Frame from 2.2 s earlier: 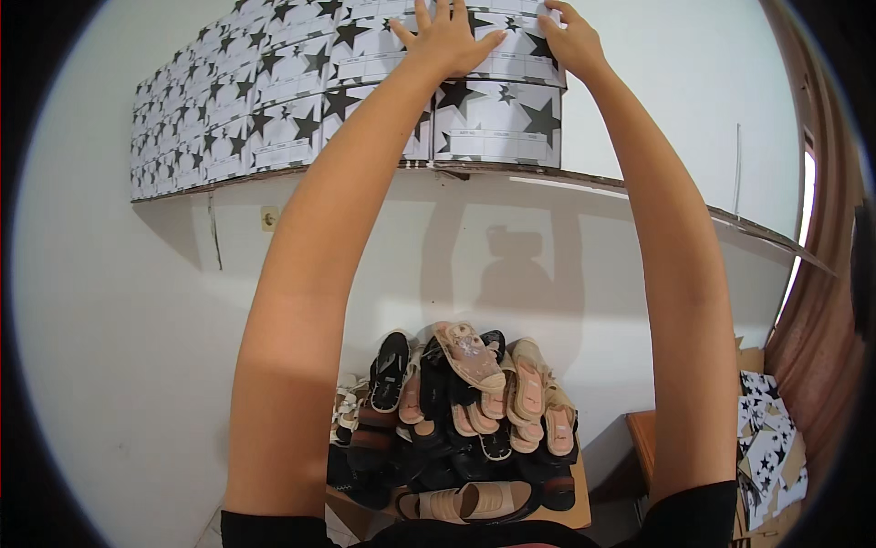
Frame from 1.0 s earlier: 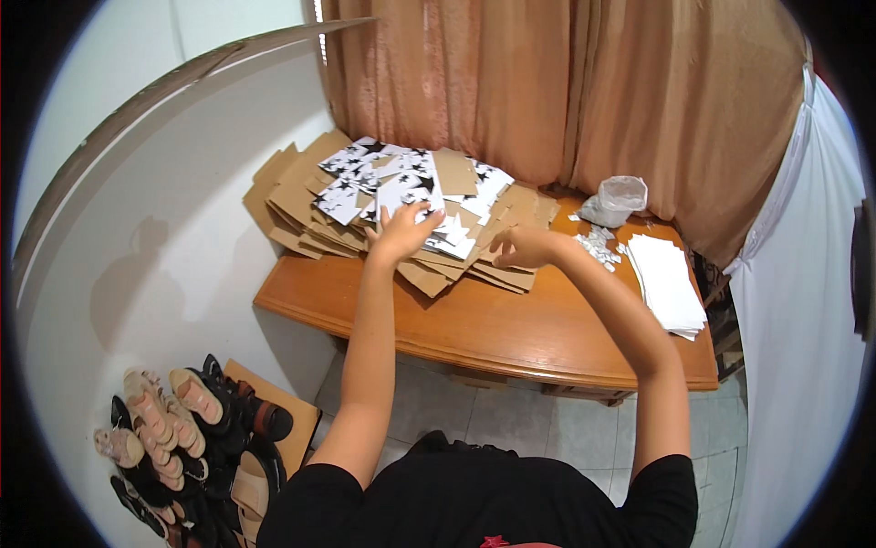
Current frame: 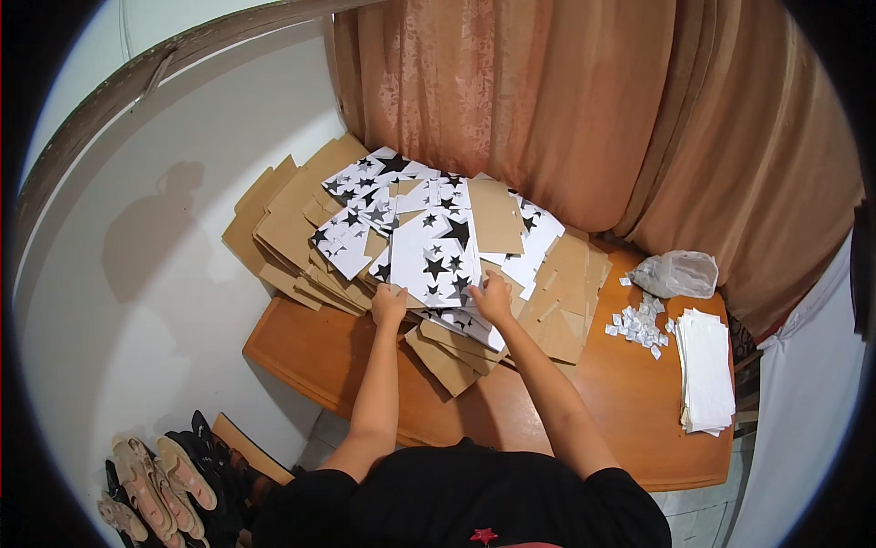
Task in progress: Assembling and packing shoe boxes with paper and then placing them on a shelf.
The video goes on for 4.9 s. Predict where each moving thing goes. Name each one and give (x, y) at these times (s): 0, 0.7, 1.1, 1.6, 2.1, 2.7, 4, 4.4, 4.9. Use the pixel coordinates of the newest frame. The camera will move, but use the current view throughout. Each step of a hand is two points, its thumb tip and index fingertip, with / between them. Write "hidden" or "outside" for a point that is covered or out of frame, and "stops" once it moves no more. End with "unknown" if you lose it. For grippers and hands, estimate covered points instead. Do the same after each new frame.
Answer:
star-patterned shoe box: (435, 244) (465, 213) (587, 198) (651, 342) (659, 398) (631, 415) (634, 414) (631, 422) (634, 424)
left hand: (405, 288)/(389, 288) (423, 246)/(420, 240) (491, 273)/(491, 258) (613, 365)/(610, 351) (594, 387)/(592, 373) (526, 392)/(528, 385) (601, 444)/(578, 392) (590, 461)/(572, 389) (609, 470)/(613, 406)
right hand: (468, 288)/(483, 272) (509, 267)/(516, 262) (645, 260)/(652, 239) (662, 384)/(688, 370) (698, 423)/(696, 415) (693, 430)/(698, 417) (669, 412)/(694, 389) (663, 423)/(677, 402) (664, 432)/(678, 411)

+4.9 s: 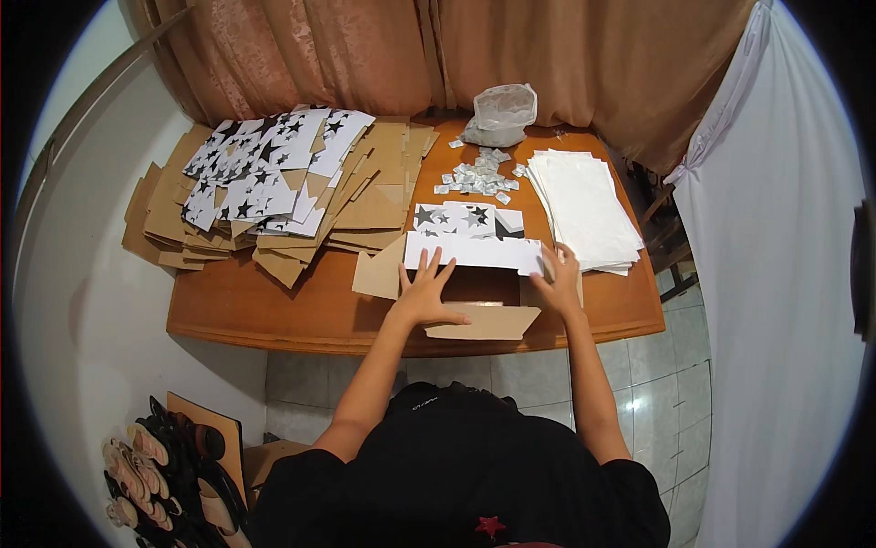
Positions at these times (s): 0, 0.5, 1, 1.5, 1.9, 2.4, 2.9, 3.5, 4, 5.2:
star-patterned shoe box: (472, 271) (472, 273) (464, 273) (466, 270) (459, 266) (461, 266) (460, 264) (469, 269) (465, 269) (469, 235)
left hand: (464, 328)/(446, 259) (466, 333)/(449, 262) (467, 332)/(447, 267) (451, 299)/(422, 252) (406, 268)/(386, 249) (447, 305)/(440, 275) (441, 330)/(442, 293) (439, 261)/(405, 244) (434, 272)/(405, 246) (425, 262)/(396, 228)
right hand: (531, 278)/(542, 252) (560, 269)/(558, 262) (505, 273)/(529, 239) (497, 273)/(525, 238) (490, 272)/(507, 231) (488, 269)/(506, 234) (488, 270)/(506, 234) (518, 256)/(524, 242) (503, 275)/(517, 244) (528, 257)/(545, 247)

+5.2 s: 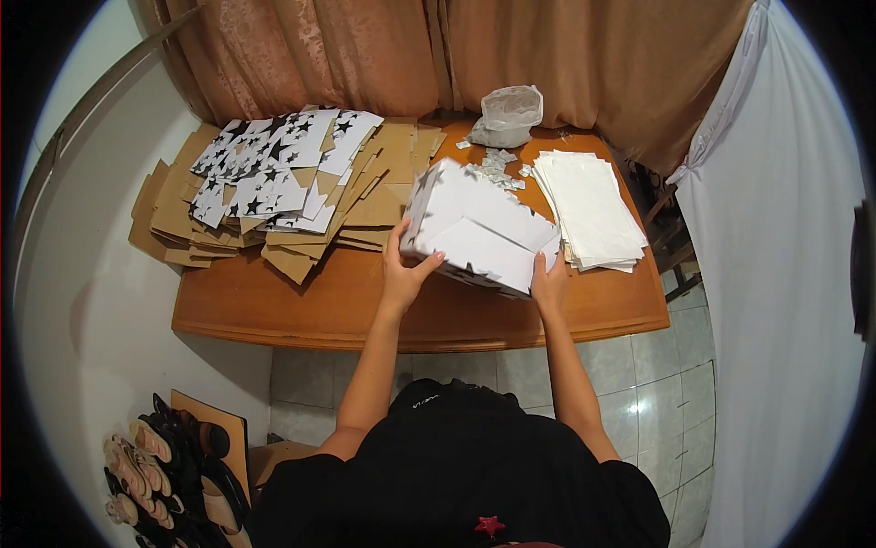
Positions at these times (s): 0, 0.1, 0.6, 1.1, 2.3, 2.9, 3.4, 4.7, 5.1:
star-patterned shoe box: (482, 230) (477, 221) (451, 204) (479, 224) stops
white tissue paper sheet: (590, 207) (590, 207) (590, 207) (590, 207) (588, 203) (592, 203) (597, 203) (496, 219) (489, 222)
left hand: (439, 255)/(410, 222) (447, 248)/(411, 211) (495, 275)/(504, 253) (477, 278)/(477, 256) (468, 251)/(463, 238) (512, 264)/(512, 252) (581, 211)/(571, 238) (502, 241)/(497, 214) (496, 270)/(481, 255)
right hand: (538, 253)/(554, 244) (530, 252)/(545, 243) (535, 211)/(528, 215) (536, 232)/(540, 240) (560, 247)/(573, 233) (582, 249)/(586, 251) (592, 237)/(591, 236) (505, 203)/(496, 182) (510, 204)/(493, 188)

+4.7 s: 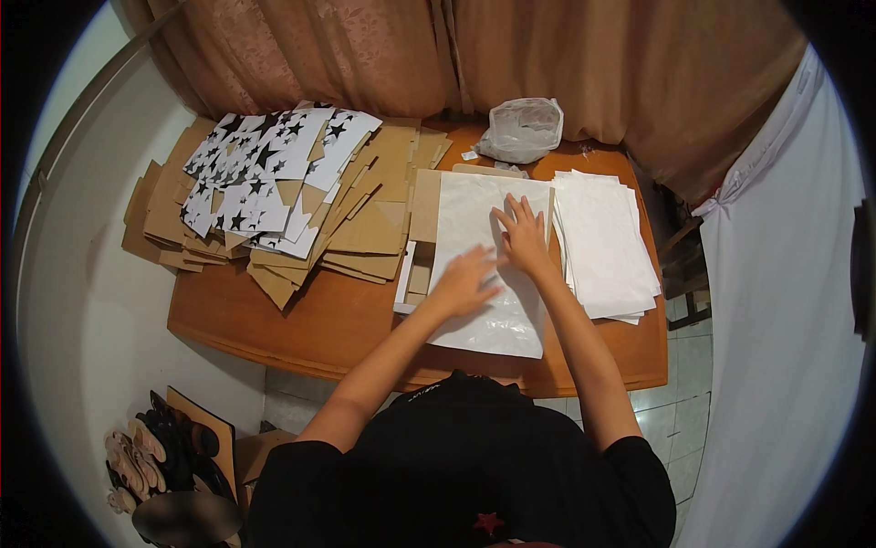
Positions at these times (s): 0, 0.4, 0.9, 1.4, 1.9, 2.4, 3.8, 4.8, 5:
star-patterned shoe box: (427, 258) (427, 258) (427, 258) (427, 258) (470, 264) (464, 279) (461, 275) (454, 284) (454, 284)
white tissue paper sheet: (490, 263) (484, 261) (484, 257) (479, 256) (472, 257) (462, 279) stops
small silica gel packet: hidden hidden hidden hidden hidden hidden (473, 280) (464, 295) (464, 295)
left hand: (494, 287)/(493, 254) (485, 315)/(474, 290) (506, 313)/(496, 306) (515, 318)/(507, 313) (503, 326)/(495, 324) (489, 260)/(481, 238) (415, 249)/(403, 234) (423, 241)/(412, 218) (418, 251)/(413, 234)
right hand: (507, 236)/(498, 212) (512, 237)/(495, 217) (509, 243)/(495, 219) (505, 247)/(497, 221) (521, 246)/(544, 220) (510, 251)/(524, 236) (486, 276)/(488, 271) (512, 252)/(516, 239) (511, 256)/(516, 244)

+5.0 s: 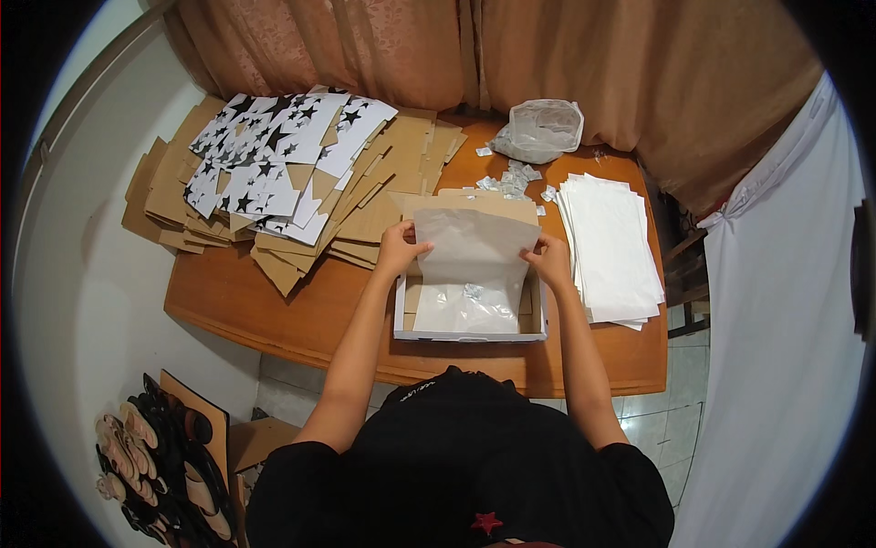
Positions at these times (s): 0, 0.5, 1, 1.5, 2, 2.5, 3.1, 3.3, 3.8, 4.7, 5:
star-patterned shoe box: (471, 285) (471, 285) (471, 285) (472, 276) (490, 274) (495, 288) (500, 290) (498, 285) (500, 279) stops
white tissue paper sheet: (472, 270) (469, 295) (473, 301) (483, 296) (483, 296) hidden hidden hidden hidden hidden hidden
left hand: (429, 245)/(425, 227) (417, 269)/(427, 263) (465, 307)/(469, 295) (420, 286)/(413, 261) (427, 277)/(413, 258) (451, 304)/(424, 272) (459, 333)/(434, 310) (481, 332)/(473, 306) (470, 333)/(476, 314) (472, 306)/(471, 288) (479, 305)/(477, 289)
right hand: (522, 255)/(527, 243) (535, 275)/(528, 277) (527, 282)/(521, 279) (536, 251)/(548, 238) (579, 234)/(562, 228) (558, 306)/(561, 293) (523, 317)/(537, 296) (522, 309)/(535, 290) (522, 308)/(534, 290) (511, 313)/(524, 294) (493, 316)/(496, 311)

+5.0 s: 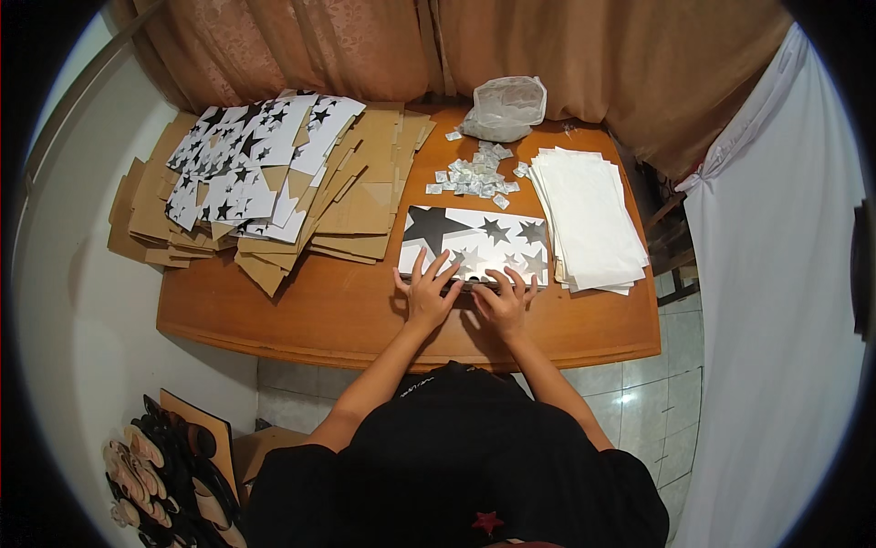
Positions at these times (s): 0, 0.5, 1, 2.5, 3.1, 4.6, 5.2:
star-patterned shoe box: (474, 248) (474, 247) (471, 247) (254, 494) hidden hidden hidden
left hand: (460, 284)/(457, 268) (458, 284)/(458, 267) (460, 286)/(457, 269) (299, 528)/(256, 509) unknown
right hand: (476, 293)/(477, 288) (477, 288)/(475, 281) (477, 280)/(484, 265) (350, 530)/(293, 472) unknown

